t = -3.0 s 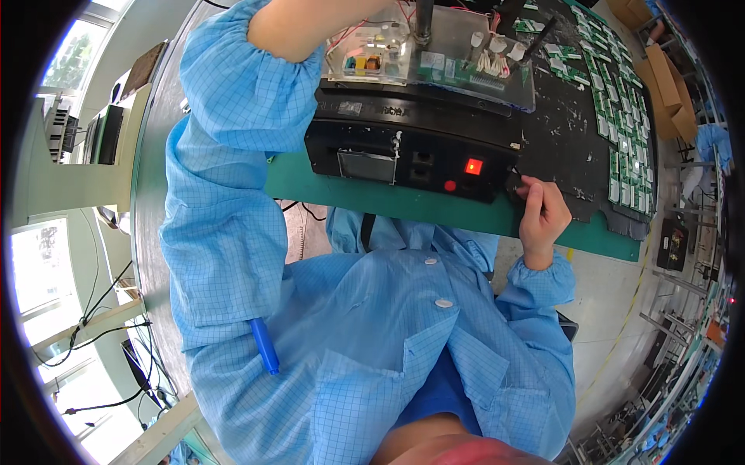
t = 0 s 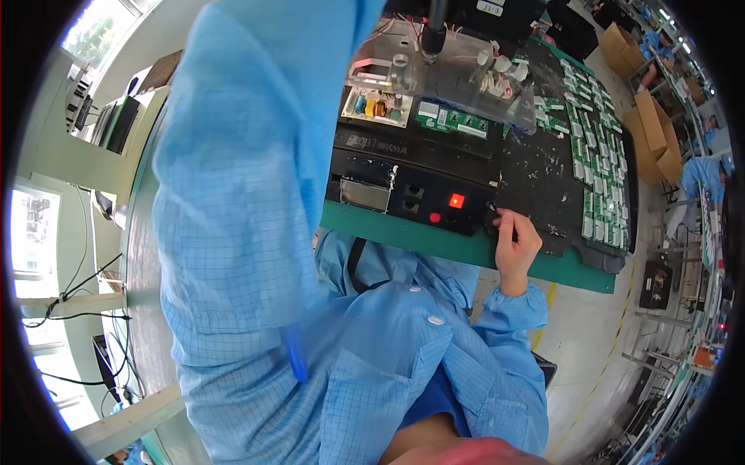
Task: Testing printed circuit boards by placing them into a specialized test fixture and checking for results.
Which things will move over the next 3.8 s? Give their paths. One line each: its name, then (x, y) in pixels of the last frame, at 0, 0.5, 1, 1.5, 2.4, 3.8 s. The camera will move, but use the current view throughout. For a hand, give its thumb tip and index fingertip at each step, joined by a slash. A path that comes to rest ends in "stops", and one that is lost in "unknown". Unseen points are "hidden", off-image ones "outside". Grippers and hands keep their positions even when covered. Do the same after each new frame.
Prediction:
green circuit board: (452, 120) (452, 120) (470, 126) (280, 210) (307, 175) (288, 171)
right hand: (506, 213)/(501, 210) (502, 211)/(498, 209) (511, 209)/(504, 205) (507, 211)/(502, 208) (505, 99)/(513, 97) (437, 117)/(430, 105)

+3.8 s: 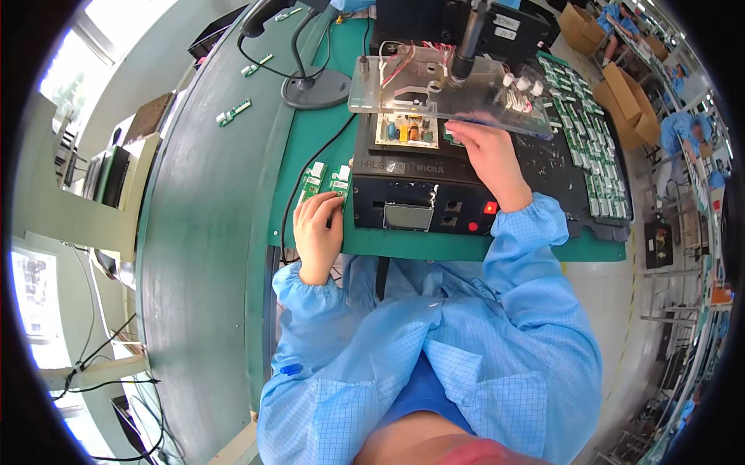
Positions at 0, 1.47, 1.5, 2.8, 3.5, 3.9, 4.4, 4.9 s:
green circuit board: (458, 135) (480, 135) stops
clear acrylic press plate: (452, 93) (476, 117) (477, 118) (467, 122) stops
left hand: (337, 208)/(339, 200) (482, 54)/(515, 46) (483, 54)/(515, 47) (449, 141)/(476, 99) (455, 152)/(494, 102) (457, 149)/(502, 105) stops
right hand: (457, 133)/(449, 123) (521, 224)/(517, 213) (521, 224)/(517, 213) (526, 188)/(521, 179) (520, 173)/(516, 162) (482, 153)/(506, 99) (478, 156)/(503, 98) (485, 149)/(509, 94)

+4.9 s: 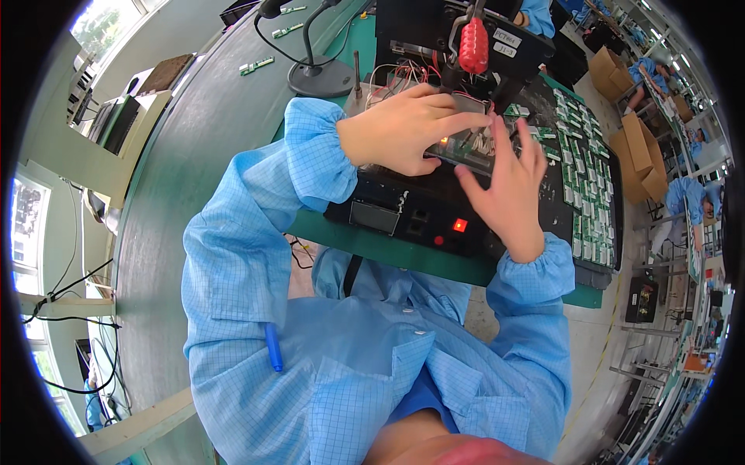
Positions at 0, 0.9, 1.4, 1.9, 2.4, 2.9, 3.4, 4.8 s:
left hand: (435, 157)/(489, 120) (435, 157)/(489, 121) (440, 156)/(497, 119) (438, 155)/(494, 116) (428, 158)/(463, 123) (427, 158)/(465, 122) (427, 161)/(469, 125) (402, 143)/(387, 115)
right hand: (467, 164)/(501, 111) (476, 162)/(511, 110) (479, 161)/(525, 107) (464, 173)/(493, 115) (464, 169)/(498, 108) (457, 170)/(493, 113) (460, 165)/(495, 109) (447, 155)/(481, 117)

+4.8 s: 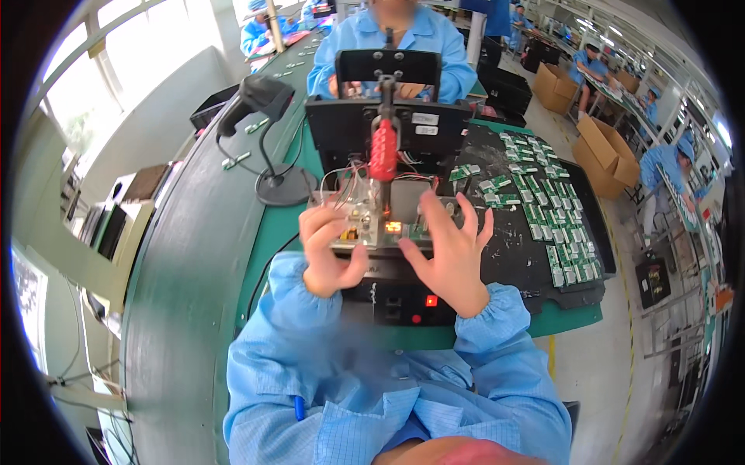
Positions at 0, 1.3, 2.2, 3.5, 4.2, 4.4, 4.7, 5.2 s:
green circuit board: (409, 231) (409, 231) (409, 231) (429, 267) (291, 125) (277, 139) (279, 131) (283, 140)
red-handled clamp lever: (383, 151) (383, 151) (351, 43) hidden hidden hidden hidden hidden
clear acrylic press plate: (387, 214) (387, 214) (385, 212) (387, 195) stops
left hand: (361, 243)/(339, 223) (344, 275)/(300, 266) (354, 10)/(359, 40) (398, 264)/(403, 255) (280, 115)/(287, 113) (271, 133)/(279, 132) (263, 126)/(269, 121) (265, 125)/(273, 122)
right hand: (404, 241)/(425, 198) (399, 249)/(422, 200) (517, 238)/(536, 223) (518, 204)/(512, 197) (511, 201)/(507, 194) (504, 202)/(499, 198) (490, 201)/(487, 196) (515, 217)/(510, 202)

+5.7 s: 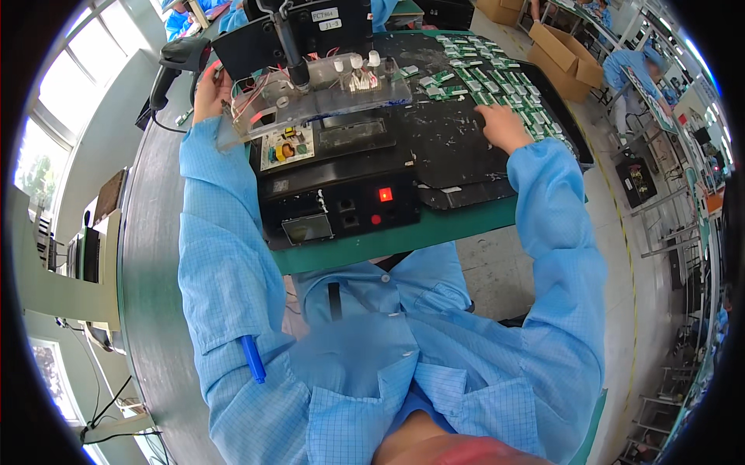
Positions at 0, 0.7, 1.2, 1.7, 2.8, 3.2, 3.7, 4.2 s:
green circuit board: (218, 73) (166, 226) (136, 241) stops
green circuit board: (484, 108) (436, 143) (337, 131) (346, 129) stops
red-handled clamp lever: hidden hidden hidden outside (276, 39) stops
clear acrylic press plate: (310, 98) (310, 98) (310, 98) (312, 95) (318, 122) stops
left hand: (214, 67)/(217, 65) (167, 220)/(169, 218) (127, 167)/(120, 163) outside (352, 143)/(349, 97) (360, 150)/(356, 97) (359, 150)/(355, 96) (353, 157)/(353, 96)
right hand: (487, 124)/(474, 110) (441, 147)/(432, 131) (338, 128)/(337, 120) (358, 178)/(349, 156) (365, 114)/(356, 64) (364, 139)/(358, 75) (360, 155)/(362, 78) (365, 147)/(356, 76)

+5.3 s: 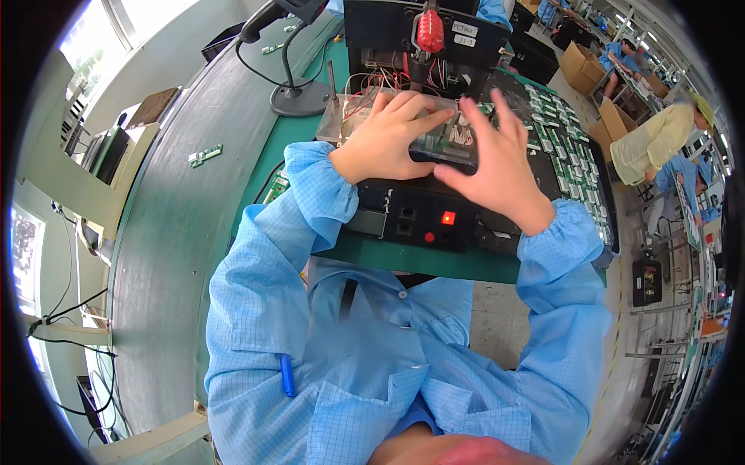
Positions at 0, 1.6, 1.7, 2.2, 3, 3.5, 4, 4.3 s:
right hand: (443, 174)/(468, 101) (442, 168)/(465, 103) (442, 168)/(467, 103) (437, 178)/(463, 102) (440, 171)/(464, 101) (456, 162)/(481, 93) (441, 163)/(462, 100) (439, 163)/(469, 100)

